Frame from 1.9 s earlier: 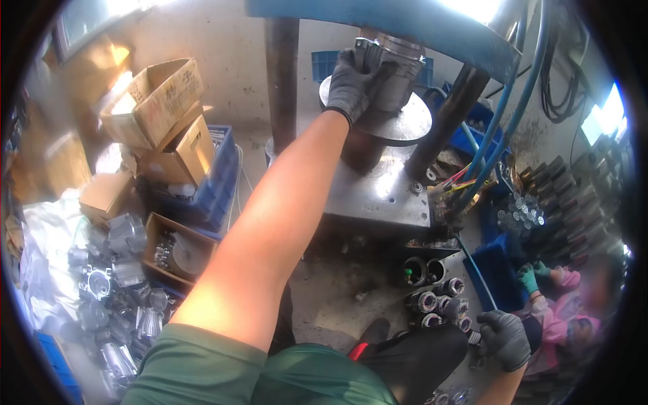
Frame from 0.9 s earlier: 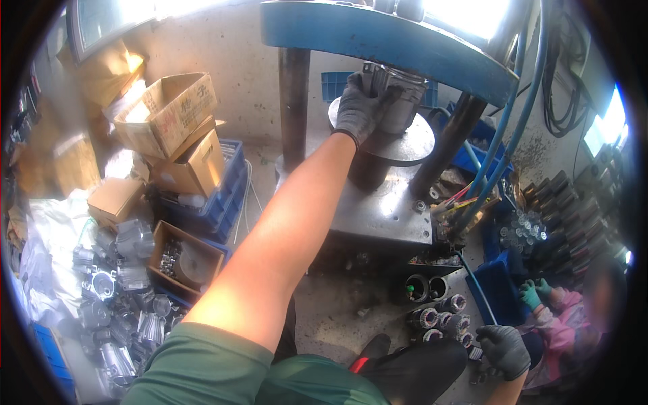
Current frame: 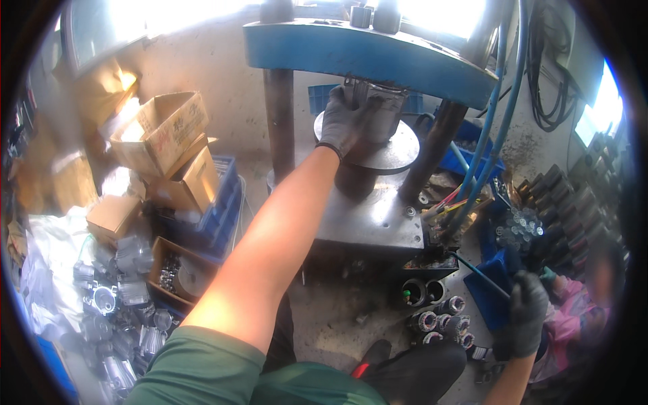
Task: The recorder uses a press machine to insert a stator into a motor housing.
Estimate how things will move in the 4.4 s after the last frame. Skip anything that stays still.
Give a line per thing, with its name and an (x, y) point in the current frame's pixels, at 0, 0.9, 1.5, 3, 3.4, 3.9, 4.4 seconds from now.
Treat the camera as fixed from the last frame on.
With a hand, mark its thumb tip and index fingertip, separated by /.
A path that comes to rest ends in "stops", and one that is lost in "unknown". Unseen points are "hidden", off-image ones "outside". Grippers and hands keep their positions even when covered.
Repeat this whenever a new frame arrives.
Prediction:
steel pressing sleeve: (386, 81) (386, 81) (387, 80) (404, 173) (310, 196) (305, 199) (305, 199)
blue press lever with ball knob: (484, 276) (494, 235) (494, 236) (490, 240) (487, 278) stops
left hand: (381, 99)/(352, 96) (354, 97)/(356, 74) (374, 99)/(372, 74) (376, 176)/(371, 167) (323, 193)/(313, 193) (357, 204)/(346, 190) (401, 232)/(395, 226)
right hand: (519, 286)/(519, 275) (534, 183)/(532, 178) (531, 187)/(530, 182) (533, 194)/(534, 189) (513, 298)/(519, 290) (439, 170)/(436, 159) (404, 85)/(399, 103)

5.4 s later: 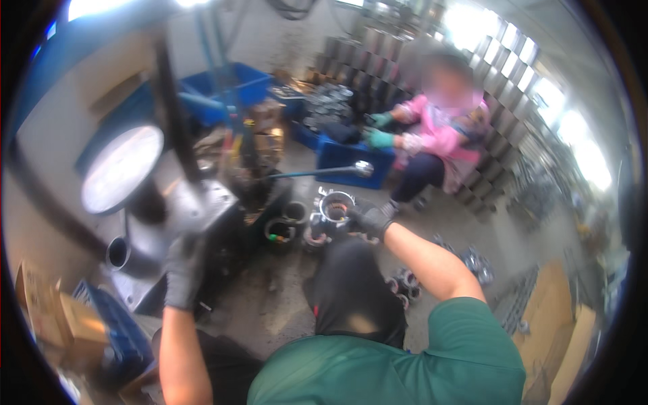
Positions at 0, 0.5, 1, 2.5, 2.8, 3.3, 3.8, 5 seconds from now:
aluminium motor housing: (336, 210) (437, 254) (433, 251) (456, 246) (456, 246) hidden hidden hidden
copper-wound stator: hidden (377, 260) (377, 260) (360, 253) (349, 214) (339, 218) (265, 229) (132, 228)
left hand: (200, 242)/(199, 239) (227, 284)/(229, 277) (211, 305)/(207, 299) (232, 295)/(228, 287) (237, 293)/(233, 285) (252, 288)/(244, 278) (248, 234)/(243, 231) (164, 243)/(192, 218)
right hand: (342, 211)/(342, 208) (442, 256)/(438, 256) (437, 252)/(431, 255) (352, 256)/(353, 248) (344, 224)/(345, 214) (338, 229)/(343, 213) (297, 234)/(284, 207) (195, 243)/(192, 201)

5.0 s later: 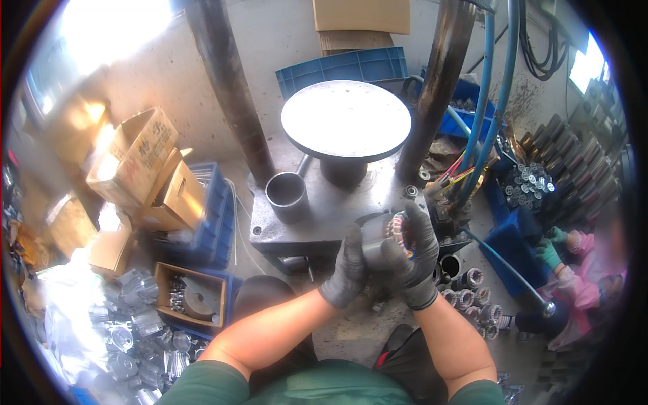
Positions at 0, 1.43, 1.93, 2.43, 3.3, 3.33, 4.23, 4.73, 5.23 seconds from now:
copper-wound stator: (386, 239) (441, 201) (415, 217) (417, 211) (453, 238) (449, 240) (429, 243) (426, 228) (413, 206)
aluminium motor housing: (139, 288) (139, 288) (140, 282) (134, 280) (407, 262) (406, 261) (400, 252) (397, 235) (393, 217)
left hand: (352, 226)/(388, 216) (209, 267)/(200, 255) (149, 295)/(136, 262) (140, 288)/(122, 269) (403, 273)/(387, 223) (403, 273)/(387, 223) (408, 273)/(391, 218) (413, 263)/(386, 204) (408, 232)/(382, 192)
right hand: (379, 247)/(405, 205) (430, 188)/(428, 180) (428, 185)/(425, 196) (408, 205)/(411, 197) (474, 222)/(453, 209) (470, 224)/(451, 210) (422, 245)/(431, 214) (420, 224)/(430, 195) (410, 204)/(421, 170)

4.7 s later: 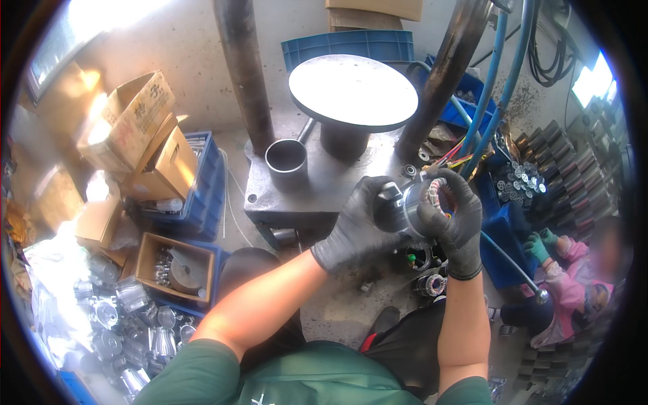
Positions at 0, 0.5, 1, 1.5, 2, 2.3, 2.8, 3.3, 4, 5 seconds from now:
steel pressing sleeve: (288, 165) (288, 165) (288, 165) (288, 165) (288, 165) (288, 165) (276, 164) (280, 128) (370, 18) (359, 5)
copper-wound stator: (429, 204) (417, 182) (414, 190) (411, 212) (365, 21) (358, 24) (354, 19) (354, 19) hidden hidden
aluminium motor housing: (399, 210) (395, 193) (395, 198) (387, 211) (361, 63) (354, 63) (364, 69) stops
left hand: (412, 240)/(389, 179) (408, 209)/(384, 169) (410, 206)/(391, 167) (396, 235)/(379, 186) (376, 53)/(328, 26) (366, 48)/(321, 29) (291, 160)/(260, 138) (312, 139)/(268, 105) (362, 4)/(349, 4) (372, 32)/(334, 18)
right hand: (423, 200)/(434, 173) (415, 179)/(426, 148) (421, 181)/(415, 162) (430, 199)/(434, 165) (425, 198)/(422, 189) (401, 213)/(401, 197) (388, 240)/(384, 218) (375, 262)/(377, 250) stops

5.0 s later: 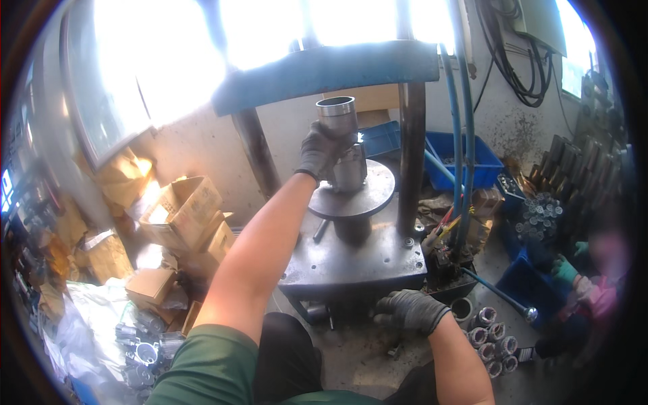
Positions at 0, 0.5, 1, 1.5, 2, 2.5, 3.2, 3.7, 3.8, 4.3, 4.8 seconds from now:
steel pressing sleeve: (337, 119) (339, 120) (340, 119) (340, 117) (340, 122) (339, 125) (341, 127) (337, 134) stops
blue press lever with ball knob: (496, 291) (478, 282) (484, 300) (484, 306) (484, 297) (488, 304) (484, 298) (485, 293) (489, 284) (494, 251) (484, 301)
left hand: (353, 137)/(327, 131) (357, 136)/(326, 131) (362, 135)/(331, 130) (358, 131)/(333, 131) (358, 129)/(330, 133) (357, 126)/(329, 134) (353, 127)/(328, 134) (355, 153)/(313, 138) (349, 161)/(310, 144) (351, 153)/(320, 144) (351, 153)/(322, 144)
right hand: (378, 319)/(381, 308) (472, 304)/(485, 287) (480, 354)/(487, 344) (485, 352)/(494, 353) (492, 343)/(494, 334) (492, 348)/(492, 341) (492, 341)/(492, 331) (503, 317)/(501, 307) (513, 283)/(512, 271) (528, 188)/(526, 181) (496, 349)/(495, 343)

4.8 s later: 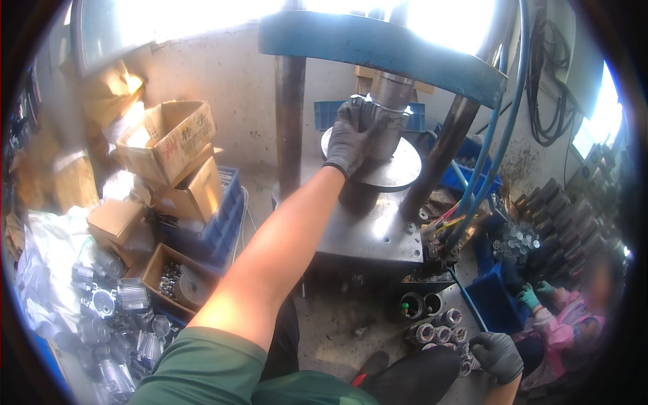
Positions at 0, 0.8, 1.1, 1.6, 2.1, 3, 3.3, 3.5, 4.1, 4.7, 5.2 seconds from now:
blue press lever with ball knob: (470, 304) (471, 304) (470, 305) (473, 299) (472, 305) (472, 302) (472, 303) (472, 302) (473, 300) (478, 300) (498, 266)
aluminium motor housing: (381, 131) (381, 131) (381, 131) (381, 131) (381, 132) (382, 131) (380, 132) (381, 131) (380, 131) (375, 136) (362, 135)
left hand: (387, 122)/(354, 102) (385, 123)/(359, 107) (384, 123)/(359, 108) (384, 124)/(357, 111) (384, 123)/(359, 111) (386, 124)/(357, 110) (386, 124)/(356, 110) (386, 124)/(354, 110) (385, 124)/(353, 110) (356, 136)/(358, 112) (357, 130)/(341, 114)
right hand: (474, 351)/(472, 345) (474, 348)/(479, 349) (475, 347)/(480, 348) (480, 341)/(478, 335) (476, 351)/(472, 345) (479, 348)/(474, 343) (481, 349)/(475, 343) (481, 347)/(474, 341) (483, 344)/(476, 338) (493, 324)/(492, 314) (530, 237)/(535, 235)

